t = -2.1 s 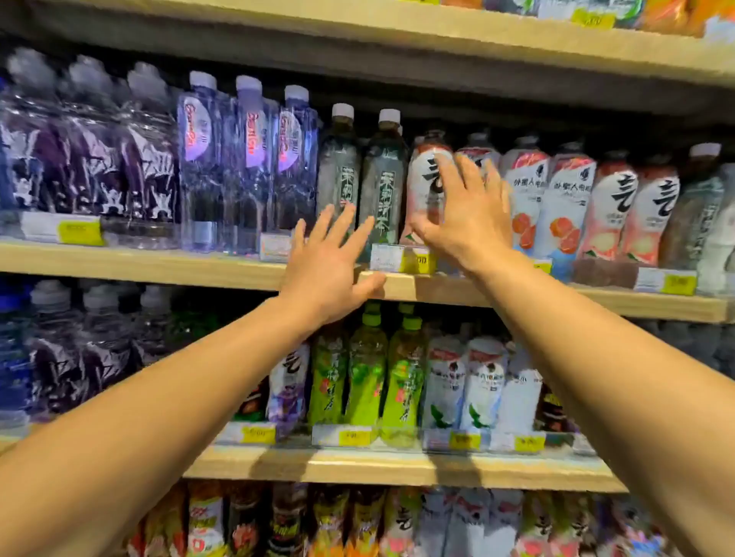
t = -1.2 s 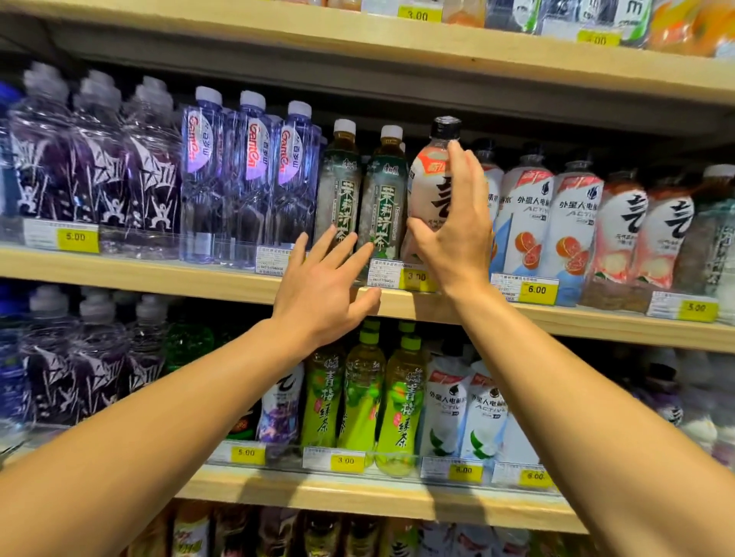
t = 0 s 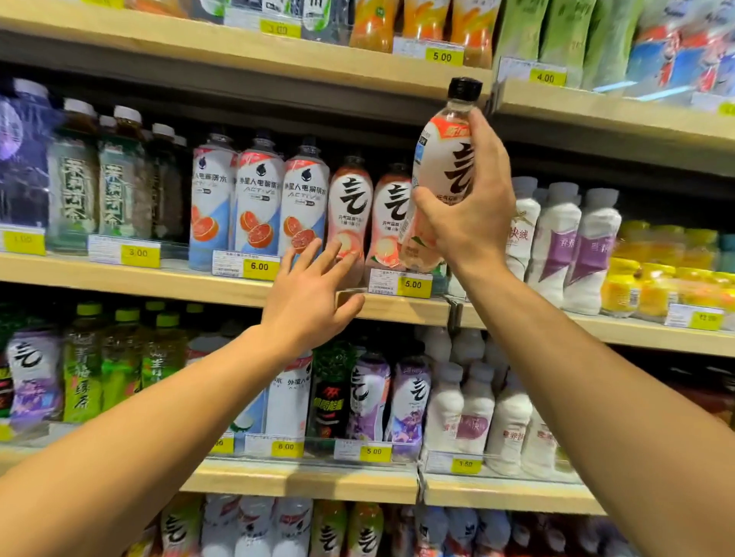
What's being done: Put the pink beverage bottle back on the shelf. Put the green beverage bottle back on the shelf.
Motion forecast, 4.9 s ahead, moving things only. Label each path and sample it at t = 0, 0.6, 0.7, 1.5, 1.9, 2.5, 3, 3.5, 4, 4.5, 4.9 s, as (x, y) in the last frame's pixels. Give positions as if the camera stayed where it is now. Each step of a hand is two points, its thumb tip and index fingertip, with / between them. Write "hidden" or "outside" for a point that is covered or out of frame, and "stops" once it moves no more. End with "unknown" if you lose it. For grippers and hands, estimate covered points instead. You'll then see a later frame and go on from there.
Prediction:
pink peach sparkling water bottle: (442, 178) (403, 188) (401, 189) (382, 213) (369, 219) stops
green jasmine tea bottle with white cap: (438, 217) (438, 217) (438, 217) (438, 217) (438, 217) (438, 217) (482, 224) (460, 198) (154, 149) (122, 139) (158, 173)
left hand: (362, 294)/(351, 252) (355, 298)/(346, 260) (355, 298)/(346, 260) (352, 300)/(346, 259) (364, 288)/(354, 244) (461, 219)/(435, 168) (482, 236)/(485, 178) (471, 200)/(453, 122) (160, 169)/(110, 62) (141, 153)/(79, 74) (174, 174)/(123, 110)
right hand: (420, 187)/(475, 116) (391, 190)/(436, 134) (389, 187)/(433, 133) (380, 212)/(412, 166) (399, 227)/(426, 180) (497, 304)/(499, 274) (496, 308)/(496, 276) (460, 299)/(464, 255) (253, 288)/(266, 238) (191, 292)/(223, 234) (190, 297)/(224, 242)

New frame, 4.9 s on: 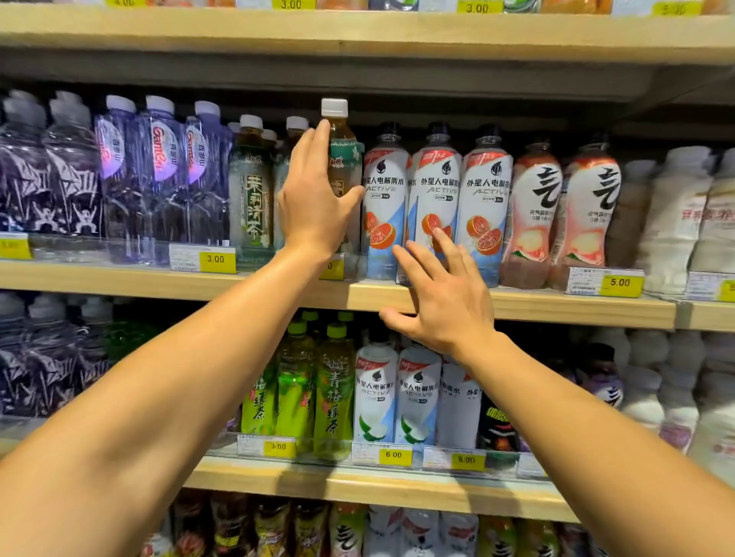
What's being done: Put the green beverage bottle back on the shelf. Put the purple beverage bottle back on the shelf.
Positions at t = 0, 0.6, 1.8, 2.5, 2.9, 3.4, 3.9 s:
green jasmine tea bottle with white cap: (340, 181) (343, 220) stops
purple grape sparkling water bottle: (215, 380) (215, 380) (215, 380) (215, 380) (215, 380) (193, 377) (222, 387)
left hand: (359, 181)/(317, 119) (360, 185)/(326, 139) (217, 426)/(204, 370) (165, 449)/(173, 398) (167, 466)/(180, 421) (166, 468)/(178, 418) (181, 473)/(186, 420)
right hand: (383, 308)/(401, 248) (384, 308)/(399, 249) (279, 419)/(295, 363) (197, 394)/(228, 343) (200, 384)/(228, 339) (180, 394)/(203, 345) (206, 402)/(240, 341)

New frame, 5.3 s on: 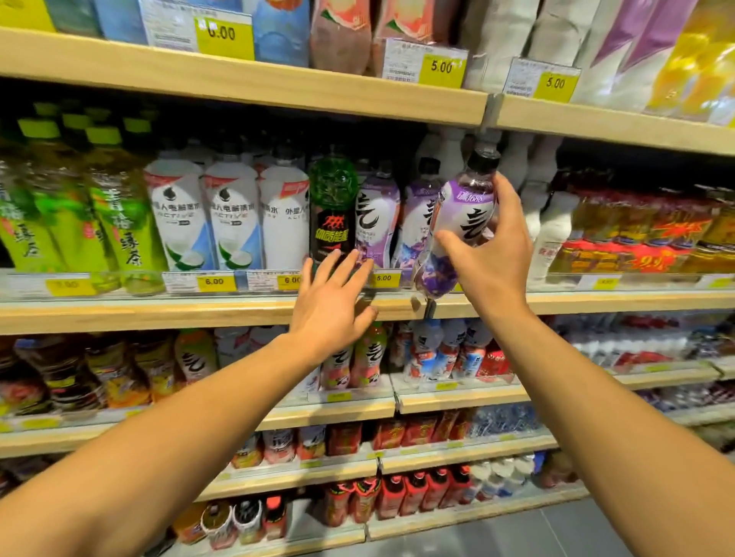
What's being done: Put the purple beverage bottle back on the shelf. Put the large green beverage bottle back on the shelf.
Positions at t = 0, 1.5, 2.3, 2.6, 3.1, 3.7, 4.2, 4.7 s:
purple grape sparkling water bottle: (459, 224) (422, 219) stops
left hand: (376, 302)/(369, 255) (370, 310)/(358, 265) (320, 303)/(302, 256) (227, 304)/(199, 254) outside (9, 277)/outside (184, 266)/(165, 217) (202, 269)/(178, 219)
right hand: (441, 229)/(495, 175) (409, 217)/(437, 197) (382, 262)/(396, 219) (280, 292)/(293, 239) (59, 306)/(81, 244) (117, 272)/(146, 220) (307, 205)/(348, 163) (320, 210)/(347, 152)

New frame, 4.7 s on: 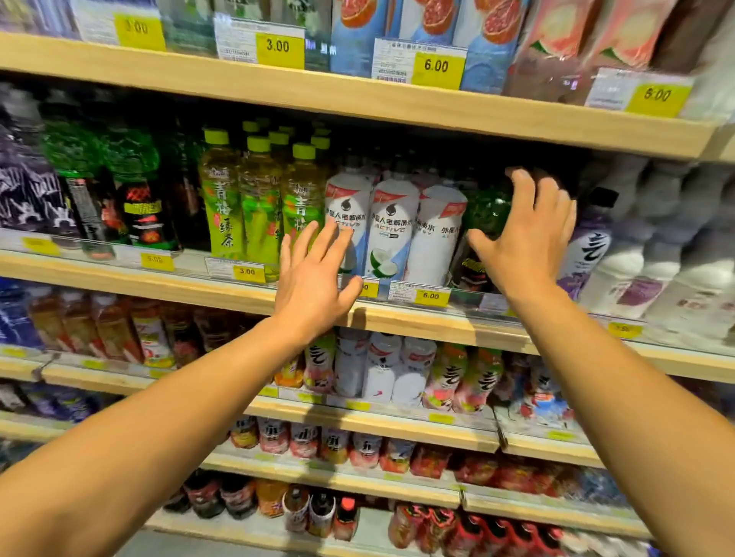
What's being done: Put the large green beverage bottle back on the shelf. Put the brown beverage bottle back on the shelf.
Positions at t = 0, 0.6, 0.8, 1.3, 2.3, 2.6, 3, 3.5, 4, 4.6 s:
large green energy drink bottle with black label: (485, 232) (440, 206) (355, 201) (141, 168) (188, 189) (183, 188) (192, 202) (192, 202) (192, 202) hidden
left hand: (359, 274)/(345, 227) (404, 286)/(385, 202) (357, 288)/(318, 201) (157, 218)/(86, 143) (199, 228)/(145, 179) (197, 230)/(150, 188) (172, 250)/(145, 213) (97, 334)/(89, 288) (119, 379)/(118, 337) (191, 389)/(191, 356)
right hand: (475, 232)/(517, 177) (413, 195)/(461, 117) (308, 198)/(360, 123) (195, 271)/(214, 220) (234, 308)/(232, 259) (236, 310)/(233, 259) (219, 309)/(222, 255) (145, 354)/(170, 303) (174, 379)/(204, 339) (207, 364)/(223, 334)

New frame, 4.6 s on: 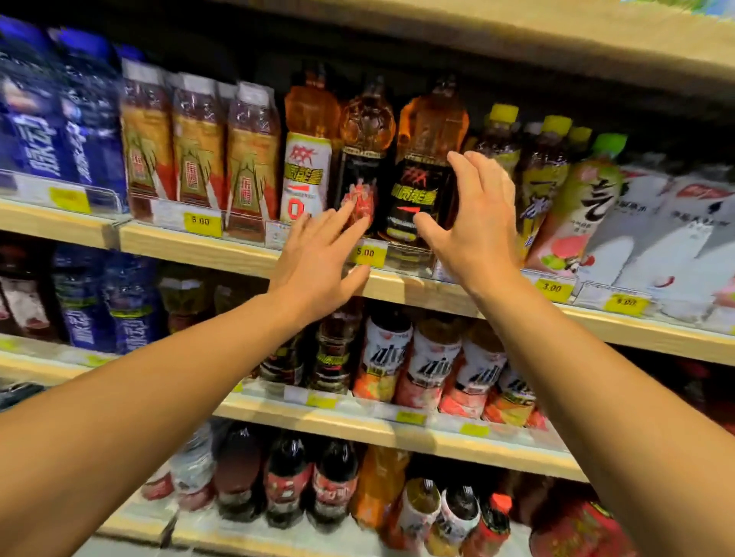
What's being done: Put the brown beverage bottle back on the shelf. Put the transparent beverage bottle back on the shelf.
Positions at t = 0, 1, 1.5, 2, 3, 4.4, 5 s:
large amber-brown drink bottle with black label: (424, 175) (425, 173) (408, 173) (421, 231) (329, 342) (335, 342) (335, 342)
left hand: (368, 266)/(362, 220) (364, 265)/(359, 226) (351, 287)/(351, 242) (337, 322)/(336, 272) (270, 415)/(272, 374) (313, 427)/(307, 384) (490, 453)/(474, 406)
right hand: (420, 209)/(456, 155) (399, 156)/(473, 103) (376, 185)/(447, 114) (377, 240)/(489, 154) (303, 349)/(355, 307) (365, 403)/(386, 367) (534, 466)/(550, 426)

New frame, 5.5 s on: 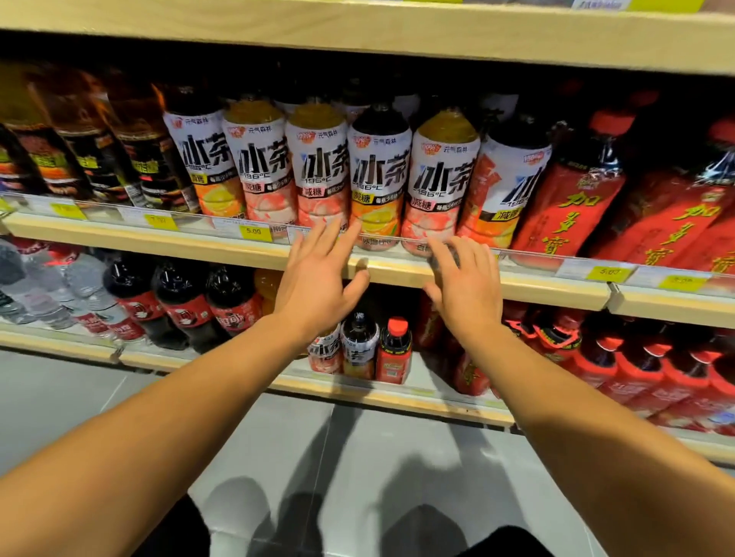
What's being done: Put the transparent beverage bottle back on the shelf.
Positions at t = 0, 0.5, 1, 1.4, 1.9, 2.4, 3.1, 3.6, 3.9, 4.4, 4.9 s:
clear iced tea bottle with white and pink label: (325, 347) (325, 347) (325, 347) (325, 347) (325, 347) (325, 347) (319, 337) (347, 300) (381, 262) (439, 250) (462, 162)
left hand: (365, 267)/(354, 218) (376, 240)/(360, 184) (396, 159)/(380, 68) (388, 163)/(369, 100) (354, 288)/(348, 235) (295, 292)/(292, 247) (299, 300)/(295, 250) (345, 343)/(323, 260) (385, 327)/(356, 245) (413, 331)/(397, 235) (368, 295)/(361, 236)
right hand: (429, 287)/(437, 240) (430, 282)/(437, 244) (429, 286)/(436, 251) (430, 285)/(435, 248) (420, 290)/(433, 243) (334, 320)/(338, 296) (314, 314)/(316, 296) (332, 250)/(336, 225) (366, 185)/(373, 152) (408, 248)/(480, 182) (431, 173)/(527, 86)

